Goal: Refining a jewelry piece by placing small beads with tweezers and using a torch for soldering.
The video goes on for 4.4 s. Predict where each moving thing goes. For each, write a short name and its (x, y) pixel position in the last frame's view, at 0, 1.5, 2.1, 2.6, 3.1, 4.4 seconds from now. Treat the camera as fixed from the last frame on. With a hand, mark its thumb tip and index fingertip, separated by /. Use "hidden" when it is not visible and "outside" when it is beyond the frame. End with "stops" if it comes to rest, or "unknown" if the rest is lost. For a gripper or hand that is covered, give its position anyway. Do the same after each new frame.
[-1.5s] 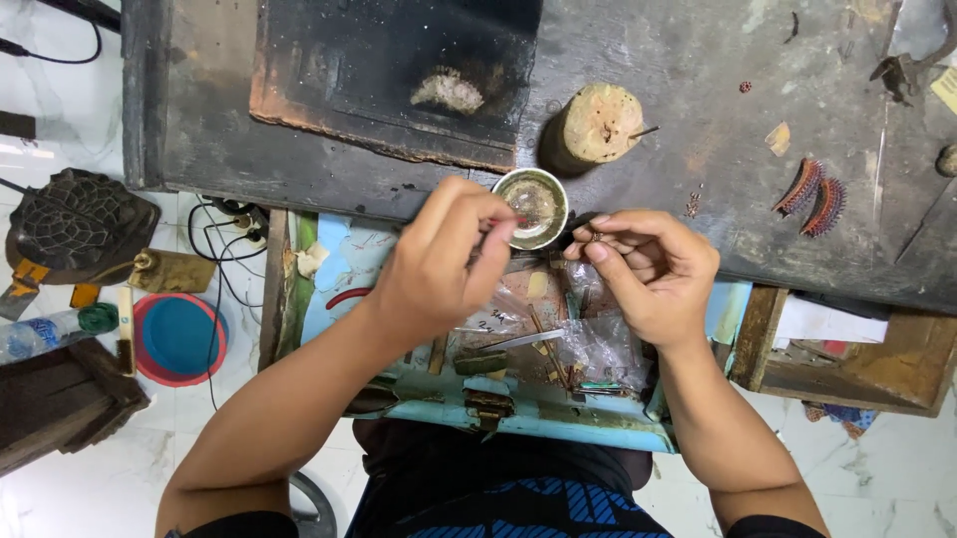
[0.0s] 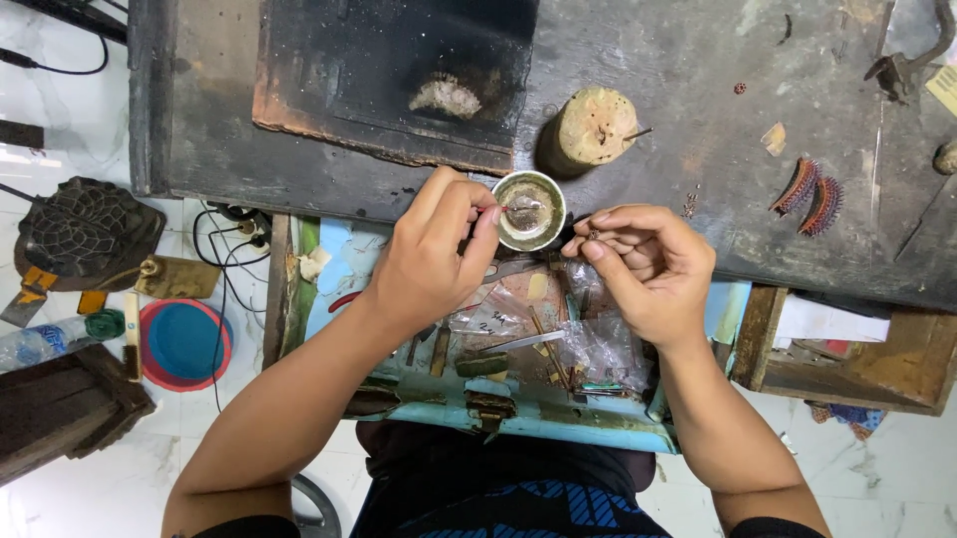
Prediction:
thin red-handled applicator stick: (517, 208) (519, 212) (544, 238) (549, 242) (547, 243) (553, 237)
left hand: (491, 210)/(489, 214) (494, 211)/(493, 214) (520, 241)/(522, 239) stops

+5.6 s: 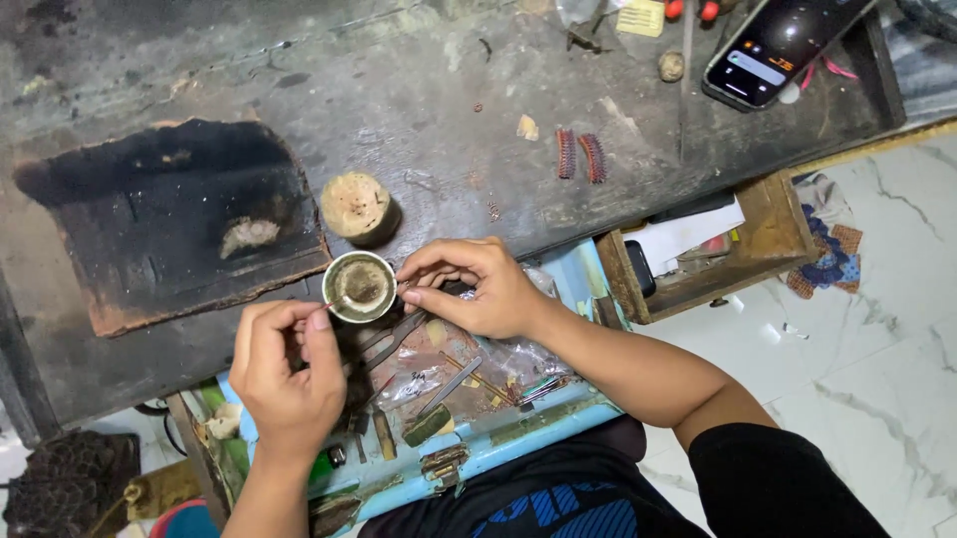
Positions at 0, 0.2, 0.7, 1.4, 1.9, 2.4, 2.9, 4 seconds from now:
thin red-handled applicator stick: (339, 302) (342, 296) (351, 291) (351, 289) (358, 284) (364, 288) (368, 300) (385, 298)
left hand: (313, 313)/(314, 313) (313, 307)/(316, 309) (319, 305)/(321, 307) (316, 297)/(318, 302) (317, 303)/(316, 306) (321, 305)/(322, 307) (325, 320)/(331, 321) (330, 322)/(334, 318)

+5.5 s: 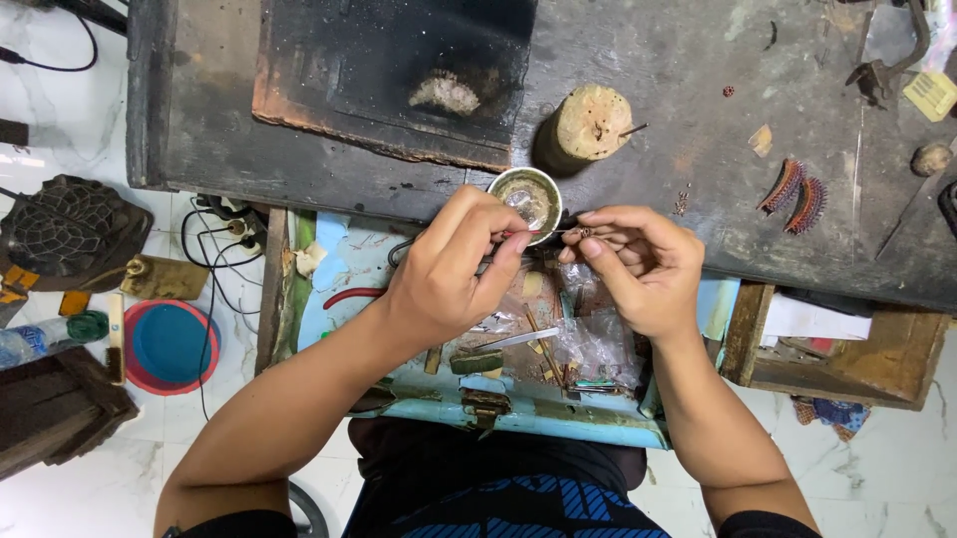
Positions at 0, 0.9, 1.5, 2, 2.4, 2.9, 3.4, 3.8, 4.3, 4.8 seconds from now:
thin red-handled applicator stick: (546, 230) (548, 233) (515, 202) (509, 203) stops
small beaded copper jewelry piece: (585, 233) (583, 234) (580, 232) (465, 178) hidden hidden hidden hidden hidden hidden
light blue tool drawer: (499, 332) (499, 332) (499, 332) (499, 332) (499, 332) (496, 330) (492, 328) (474, 324) (516, 307) (517, 308)
left hand: (522, 234)/(523, 228) (522, 235)/(523, 229) (492, 206)/(488, 203) (363, 179)/(353, 156) (326, 164)/(312, 139) (365, 177)/(346, 147) (456, 439)/(462, 376) (426, 408)/(430, 378) (457, 363)/(456, 321) outside
right hand: (583, 241)/(586, 221) (581, 240)/(579, 221) (574, 241)/(581, 217) (480, 177)/(465, 156) (475, 87)/(477, 92) (463, 104)/(481, 116) (725, 296)/(736, 281) (792, 264)/(797, 259) (764, 276)/(769, 282) (500, 431)/(505, 406)

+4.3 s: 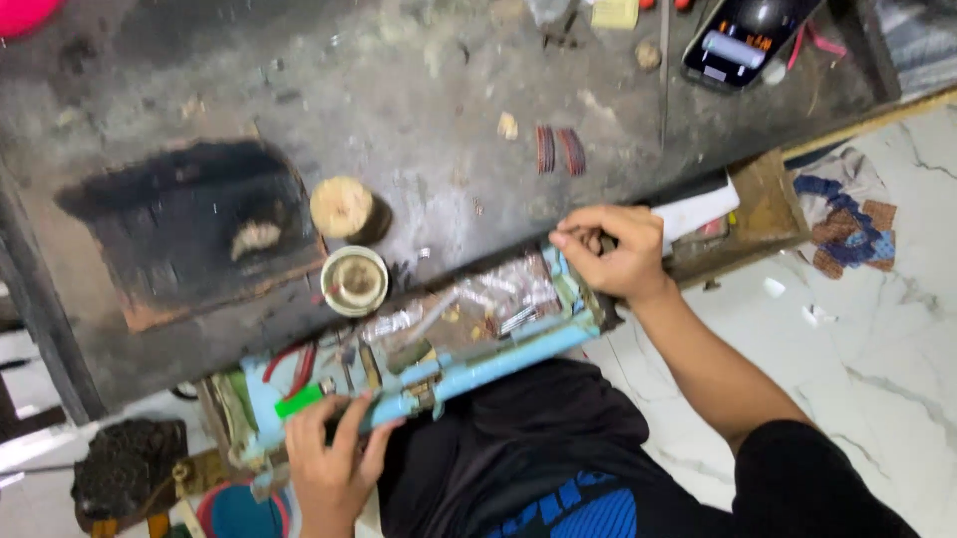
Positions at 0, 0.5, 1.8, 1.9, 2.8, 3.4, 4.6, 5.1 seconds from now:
soldering torch: hidden hidden outside outside (330, 324) (371, 326) (340, 351) (283, 362)
green lighter: (304, 399) (304, 399) (304, 399) (304, 399) (304, 399) hidden (306, 321) (299, 390)
left hand: (389, 426)/(367, 394) outside outside outside outside (309, 396)/(310, 388) (260, 325)/(311, 342) (307, 445)/(298, 424)
right hand: (554, 231)/(563, 232) (369, 478)/(371, 455) outside outside (382, 434)/(358, 426) (396, 423)/(374, 397) (386, 449)/(369, 390) (356, 462)/(332, 394)

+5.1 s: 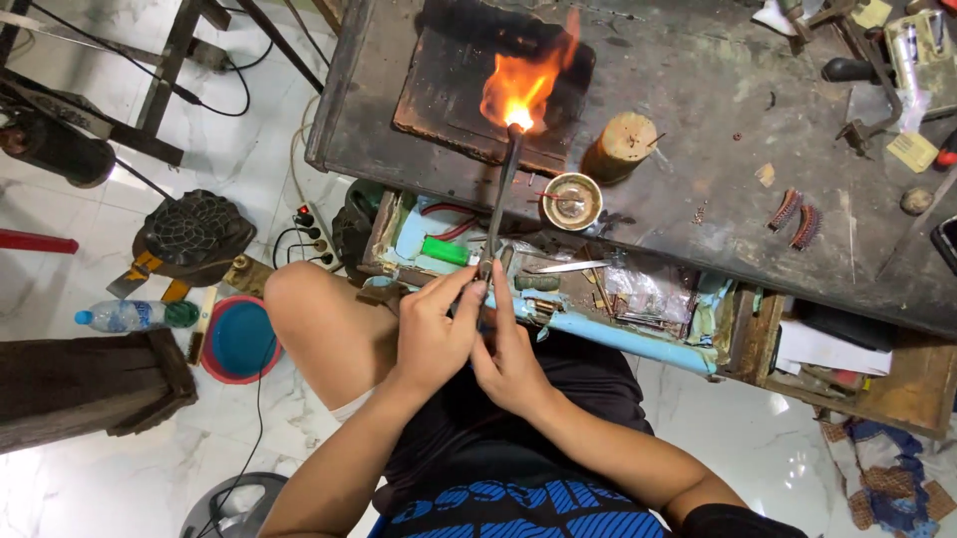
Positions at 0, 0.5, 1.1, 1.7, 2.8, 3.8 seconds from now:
soldering torch: (496, 217) (473, 175) (488, 177) (487, 167) (475, 180) (472, 171)
left hand: (477, 285)/(482, 266) (444, 254)/(449, 225) (451, 258)/(459, 231) (452, 252)/(458, 221) (454, 258)/(447, 225) (452, 253)/(444, 219)
right hand: (472, 332)/(499, 268) (647, 276)/(669, 248) (637, 269)/(653, 248) (638, 268)/(650, 246) (637, 272)/(646, 253) (638, 274)/(647, 255)

